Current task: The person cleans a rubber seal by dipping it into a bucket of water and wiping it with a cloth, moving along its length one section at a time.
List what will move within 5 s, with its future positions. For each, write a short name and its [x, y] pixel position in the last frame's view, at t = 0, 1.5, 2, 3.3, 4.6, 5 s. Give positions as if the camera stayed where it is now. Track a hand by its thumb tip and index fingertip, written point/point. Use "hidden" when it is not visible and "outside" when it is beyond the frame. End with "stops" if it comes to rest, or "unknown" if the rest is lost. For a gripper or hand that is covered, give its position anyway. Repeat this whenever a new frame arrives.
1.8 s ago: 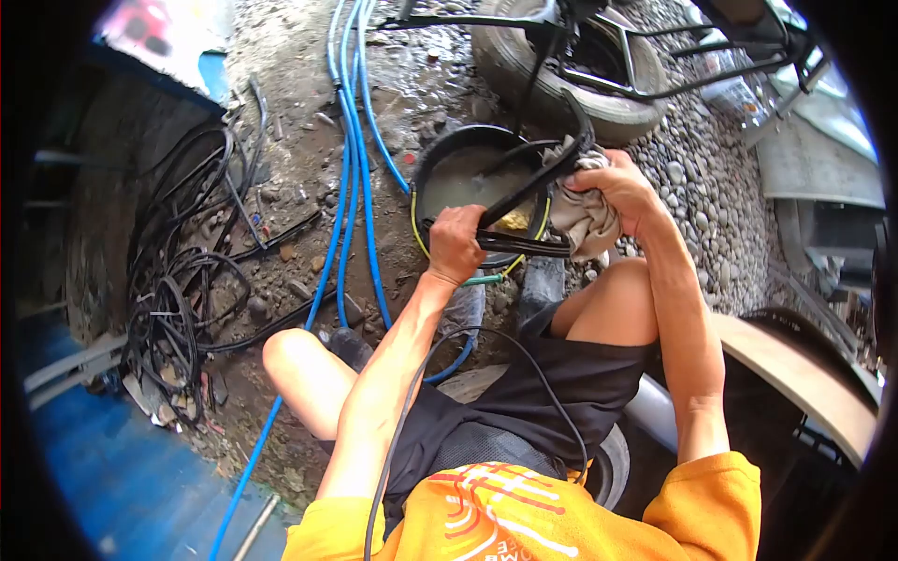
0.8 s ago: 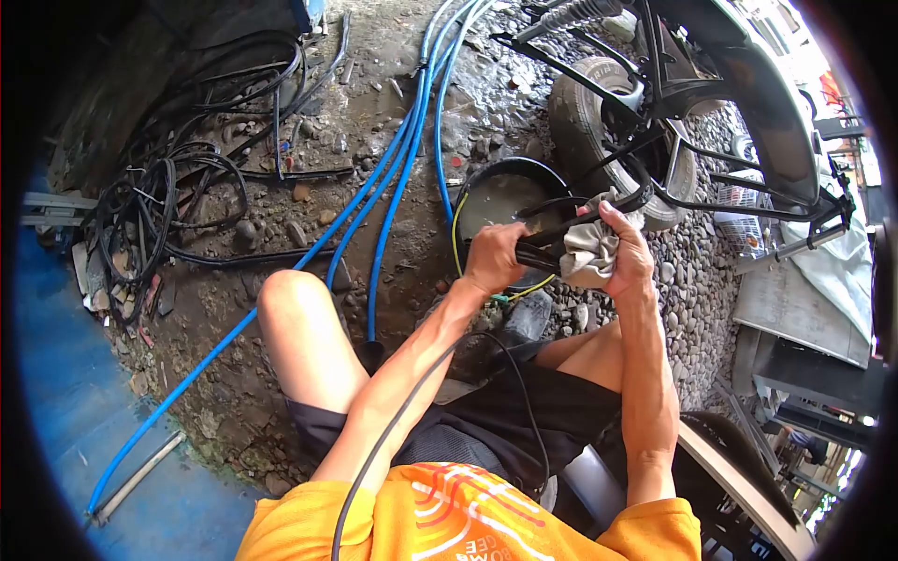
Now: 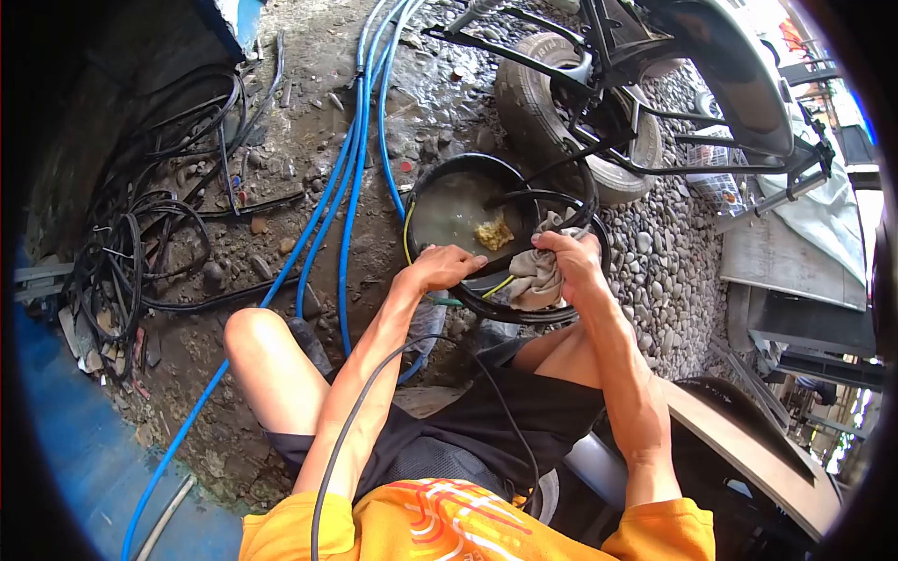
black curved rubber seal: [514, 258] [519, 237] [521, 234] [526, 227] [522, 233] [521, 233]
beige cloth rag: [539, 275] [534, 264] [541, 255] [488, 201] [484, 259] [483, 232]
left hand: [484, 258]/[471, 268] [484, 244]/[480, 257] [489, 268]/[484, 260] [470, 245]/[460, 244] stops
right hand: [536, 239]/[543, 235] [525, 223]/[536, 230] [546, 204]/[555, 216] [493, 211]/[494, 195] [477, 249]/[478, 245] [482, 225]/[483, 220]

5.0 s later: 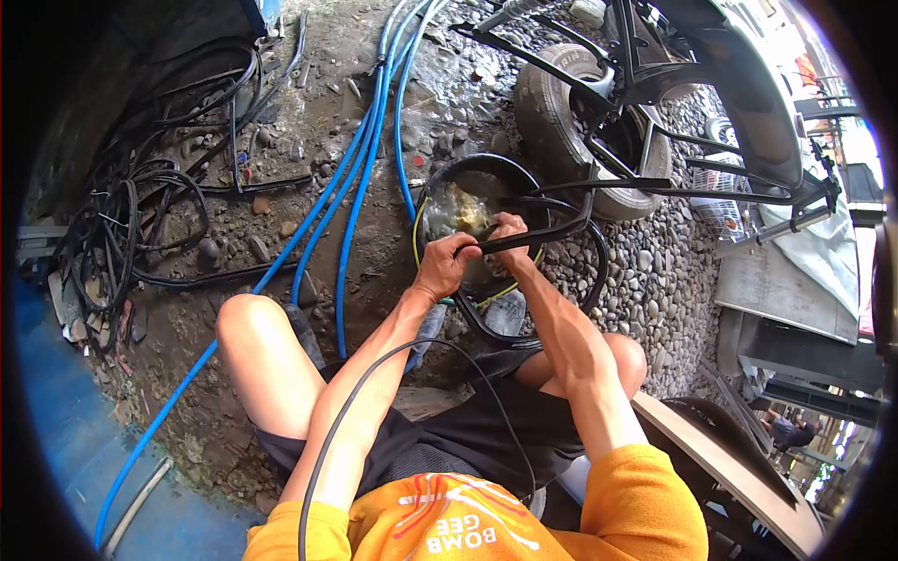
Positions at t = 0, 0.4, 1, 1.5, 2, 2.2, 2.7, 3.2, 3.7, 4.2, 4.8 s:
black curved rubber seal: [536, 238] [538, 241] [539, 229] [536, 235] [518, 243] [569, 248] [578, 258] [568, 296] [551, 315] [525, 312] [514, 303]
beige cloth rag: [492, 234] [481, 277] [547, 259] [602, 227] [531, 233] [503, 250] [503, 262] [491, 281] [473, 267] [443, 251] [455, 270]
left hand: [484, 248]/[473, 243] [485, 250]/[475, 243] [481, 245]/[472, 240] [480, 244]/[472, 246] [483, 246]/[475, 248] [485, 250]/[478, 250] [489, 256]/[479, 255] [486, 267]/[479, 261] [457, 274]/[442, 251] [460, 294]/[420, 263] [459, 293]/[424, 263]
right hand: [492, 228]/[493, 222] [478, 261]/[478, 256] [537, 233]/[533, 235] [594, 229]/[600, 213] [544, 237]/[542, 227] [509, 265]/[509, 249] [514, 262]/[513, 252] [498, 283]/[502, 282] [480, 267]/[483, 259] [441, 259]/[436, 247] [447, 268]/[444, 255]

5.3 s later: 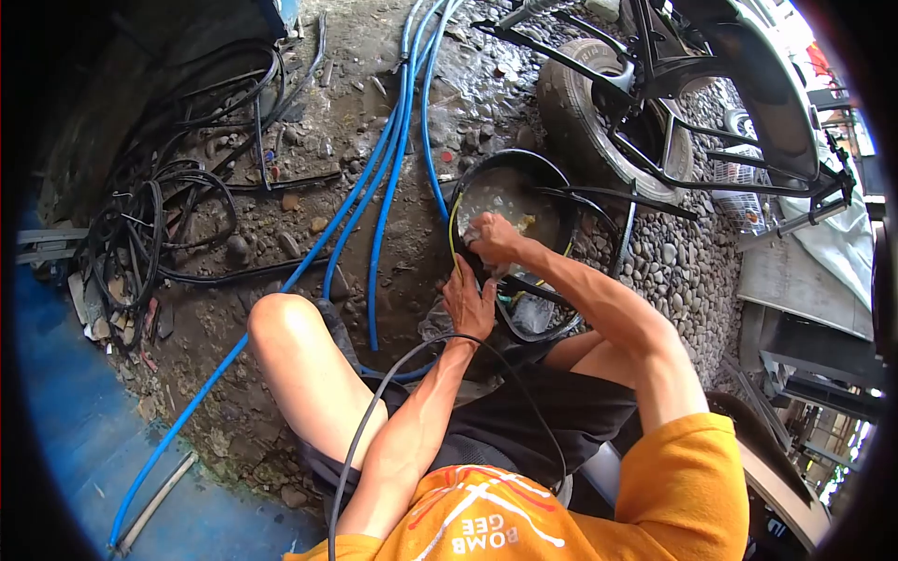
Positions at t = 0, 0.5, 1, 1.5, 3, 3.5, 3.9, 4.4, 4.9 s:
black curved rubber seal: [536, 292] [527, 285] [532, 288] [530, 289] [513, 282] [549, 297] [516, 283] [514, 283] [549, 299]
beige cloth rag: [480, 241] [479, 243] [479, 232] [482, 251] [473, 223] [493, 255] [476, 242] [475, 232] [510, 279]
right hand: [475, 244]/[472, 232] [465, 224]/[464, 219] [468, 228]/[470, 224] [469, 236]/[468, 225] [463, 215]/[465, 215] [478, 248]/[478, 243] [463, 212]/[463, 213] [461, 222]/[466, 215] [497, 266]/[494, 252]

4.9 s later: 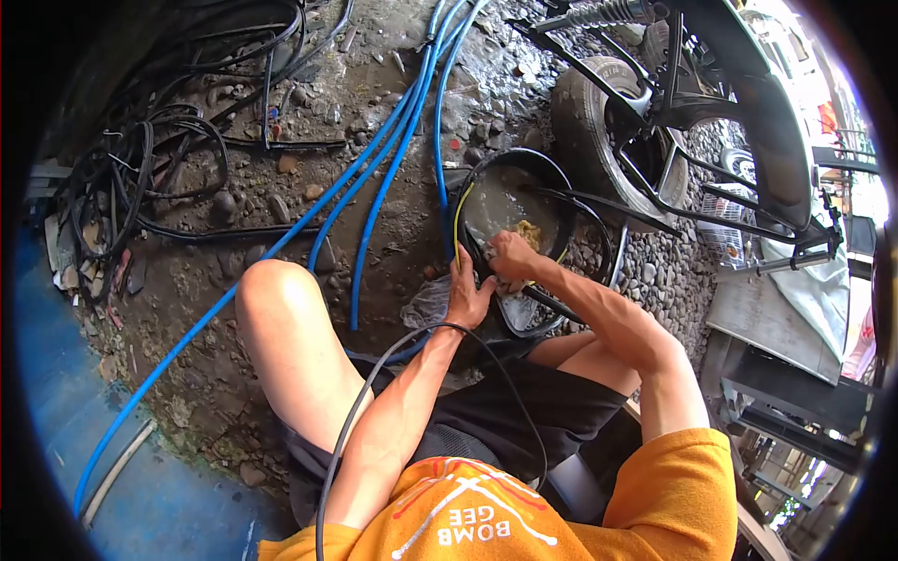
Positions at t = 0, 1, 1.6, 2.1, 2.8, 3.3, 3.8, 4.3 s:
black curved rubber seal: [544, 300] [531, 287] [528, 298] [529, 306] [521, 306] [528, 294] [521, 299] [522, 290]
beige cloth rag: [505, 275] [503, 267] [523, 269] [517, 271] [524, 276] [499, 211] [498, 231] [512, 206]
left hand: [494, 280]/[457, 241] [496, 276]/[455, 237] [497, 274]/[454, 236] [500, 276]/[457, 243] [495, 240]/[496, 233] [515, 253]/[514, 233] [505, 260]/[508, 247] [510, 274]/[513, 248]
right hand: [495, 260]/[492, 246] [493, 255]/[494, 250] [514, 279]/[523, 259] [507, 281]/[518, 265] [527, 288]/[526, 270] [503, 224]/[504, 208] [490, 242]/[496, 225] [515, 203]/[523, 187]

